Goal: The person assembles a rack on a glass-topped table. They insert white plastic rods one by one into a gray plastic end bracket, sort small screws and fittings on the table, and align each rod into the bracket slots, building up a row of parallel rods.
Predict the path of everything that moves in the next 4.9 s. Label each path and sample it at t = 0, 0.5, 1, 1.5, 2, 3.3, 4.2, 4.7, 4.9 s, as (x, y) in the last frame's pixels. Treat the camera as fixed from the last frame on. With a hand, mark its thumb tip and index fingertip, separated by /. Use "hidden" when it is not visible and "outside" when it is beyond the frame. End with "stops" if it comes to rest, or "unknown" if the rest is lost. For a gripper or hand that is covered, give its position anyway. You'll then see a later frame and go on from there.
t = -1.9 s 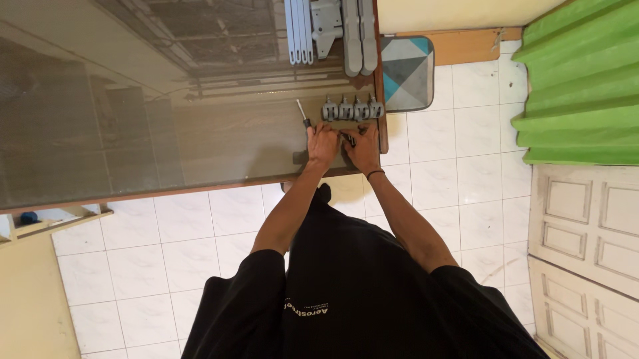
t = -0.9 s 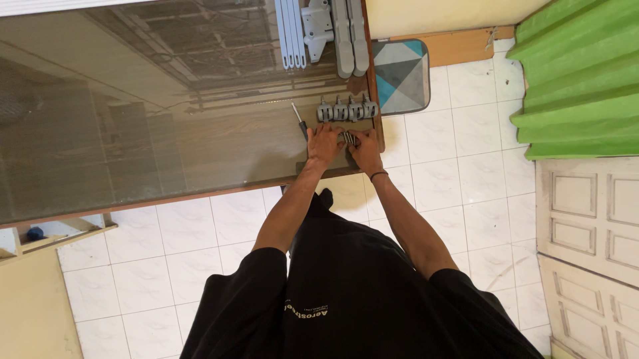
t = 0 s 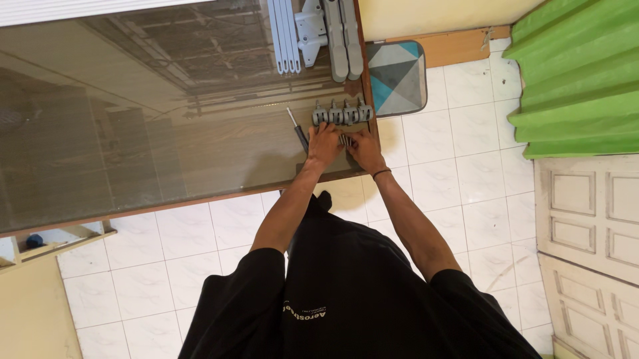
left hand: (341, 147)/(341, 133) (344, 151)/(344, 137) (345, 151)/(346, 138) (347, 149)/(345, 136) (346, 151)/(345, 138) (345, 149)/(344, 137) (345, 149)/(344, 139) (327, 149)/(324, 131) (322, 148)/(322, 135)
right hand: (350, 148)/(346, 134) (351, 148)/(351, 134) (352, 150)/(354, 134) (354, 150)/(354, 135) (353, 150)/(352, 136) (355, 149)/(352, 134) (353, 148)/(350, 136) (346, 145)/(348, 133) (333, 146)/(331, 136)

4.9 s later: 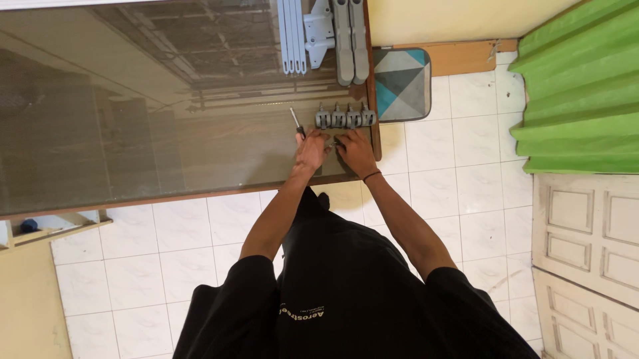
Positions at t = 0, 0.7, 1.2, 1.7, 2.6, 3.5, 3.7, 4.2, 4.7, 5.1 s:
black-handled screwdriver: (300, 128) (300, 128) (300, 128) (300, 128) (300, 128) (300, 128) (300, 128) (300, 128) (300, 122) (312, 124)
bunch of small metal fittings: (330, 144) (340, 141) (340, 140) (340, 140) (341, 139) (341, 139) (341, 139) (339, 138) (350, 134) (350, 134)
left hand: (328, 149)/(328, 137) (337, 142)/(338, 142) (339, 142)/(339, 138) (336, 143)/(337, 132) (337, 145)/(337, 137) (340, 142)/(342, 137) (340, 142)/(342, 135) (339, 143)/(340, 132) (308, 161)/(306, 139) (310, 174)/(306, 154)
right hand: (339, 147)/(337, 138) (352, 145)/(351, 139) (345, 157)/(346, 147) (343, 156)/(346, 142) (343, 156)/(347, 140) (343, 157)/(348, 140) (342, 157)/(348, 139) (342, 158)/(345, 141) (342, 176)/(343, 160) (343, 177)/(348, 159)

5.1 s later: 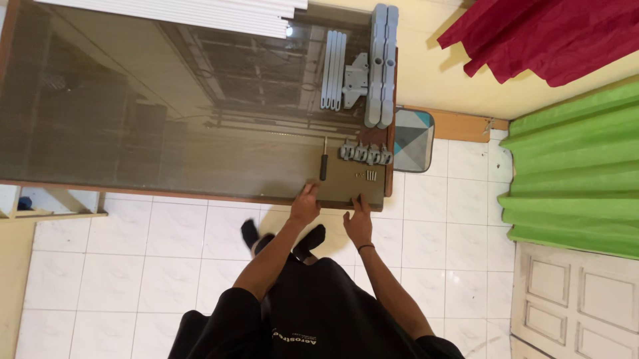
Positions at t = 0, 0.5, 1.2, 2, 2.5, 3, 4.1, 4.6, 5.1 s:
gray plastic end bracket: (326, 70) (326, 70) (326, 70) (326, 70) (326, 70) (331, 65) (224, 124) (151, 177) (128, 158)
left hand: (317, 203)/(317, 184) (272, 212)/(272, 193) (249, 206)/(249, 199) (271, 167)/(275, 150) (290, 150)/(288, 128) (289, 146)/(283, 123) (250, 183)/(253, 160) (194, 187)/(197, 171) (161, 172)/(159, 166)
right hand: (346, 213)/(354, 198) (298, 219)/(303, 206) (270, 212)/(277, 201) (297, 147)/(317, 131) (307, 140)/(325, 121) (315, 135)/(327, 120) (261, 167)/(266, 155) (227, 183)/(217, 174) (233, 161)/(239, 167)

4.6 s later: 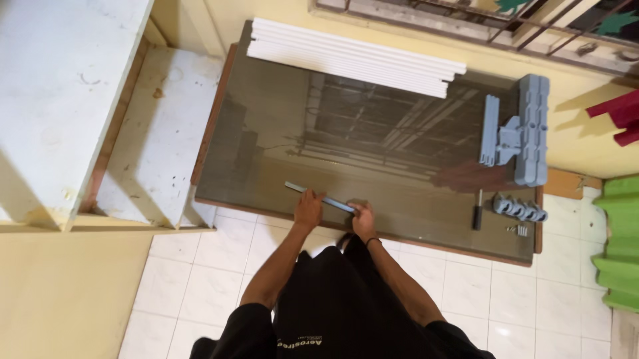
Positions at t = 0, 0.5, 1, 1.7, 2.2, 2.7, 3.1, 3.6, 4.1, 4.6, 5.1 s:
gray plastic end bracket: (323, 198) (304, 180) (263, 131) (242, 105) (244, 105) (241, 103) (239, 108) (235, 116) (238, 130) (233, 125) (232, 124)
white plastic rod: (345, 76) (345, 76) (345, 76) (345, 76) (345, 76) (344, 79) (338, 107) (340, 130) (341, 140) (339, 140) (334, 134)
left hand: (319, 205)/(324, 190) (293, 187)/(291, 181) (262, 148)/(257, 148) (250, 126)/(243, 122) (255, 127)/(250, 124) (252, 126)/(250, 124) (252, 132)/(246, 126) (251, 135)/(240, 130) (250, 135)/(242, 131) (246, 131)/(247, 118) (238, 114)/(248, 114)
right hand: (355, 207)/(348, 197) (362, 187)/(365, 193) (362, 189)/(360, 197) (329, 131)/(336, 126) (302, 87)/(308, 64) (302, 90)/(304, 76) (299, 107)/(301, 96) (298, 129)/(301, 123) (301, 129)/(300, 130) (294, 132)/(294, 131) (286, 127)/(288, 124)

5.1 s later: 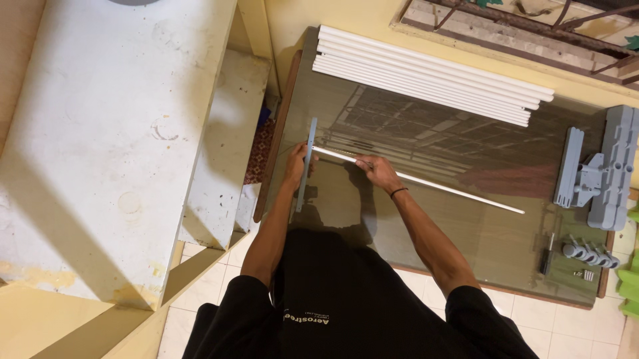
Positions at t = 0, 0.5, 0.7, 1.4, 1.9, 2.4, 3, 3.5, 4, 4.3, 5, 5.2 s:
gray plastic end bracket: (307, 165) (310, 168) (319, 167) (323, 168) (320, 165) (323, 165) (322, 167) (325, 169) stops
white plastic rod: (416, 179) (420, 179) (424, 180) (431, 184) (447, 173) (456, 176) (459, 207) (467, 189) (455, 210) (461, 200) (465, 182) (467, 188)
left hand: (304, 145)/(311, 143) (309, 143)/(319, 152) (315, 141)/(326, 151) (322, 138)/(337, 146) (319, 136)/(330, 145) (319, 133)/(328, 152) (324, 133)/(329, 157) (325, 133)/(332, 157) (332, 137)/(336, 162) (329, 136)/(334, 160) (322, 137)/(332, 161) (323, 139)/(331, 165)
right hand: (357, 163)/(356, 158) (347, 155)/(344, 151) (347, 152)/(347, 153) (351, 153)/(347, 155) (351, 152)/(345, 148) (352, 151)/(346, 148) (348, 152)/(358, 167) (350, 155)/(357, 154) (352, 155)/(366, 167) (356, 161)/(355, 158) (351, 159)/(356, 157) (343, 156)/(351, 162)

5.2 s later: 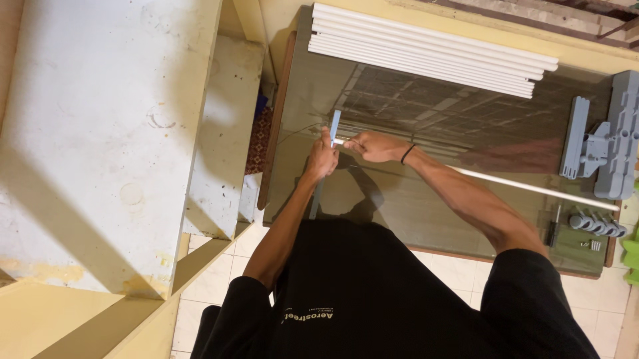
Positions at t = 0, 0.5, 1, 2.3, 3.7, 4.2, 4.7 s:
gray plastic end bracket: (326, 162) (325, 163) (324, 159) (326, 164) (326, 162) (325, 164) (313, 156)
white plastic rod: (469, 173) (469, 188) (477, 161) (480, 186) (478, 159) (476, 166) (466, 148)
left hand: (322, 127)/(331, 154) (323, 129)/(331, 156) (318, 127)/(330, 151) (325, 128)/(331, 157) (320, 129)/(332, 155) (321, 130)/(331, 153) (306, 121)/(317, 143)
right hand: (343, 144)/(351, 150) (345, 145)/(365, 158) (341, 146)/(355, 148) (345, 144)/(363, 158) (341, 147)/(356, 149) (341, 143)/(358, 156) (354, 141)/(349, 136)

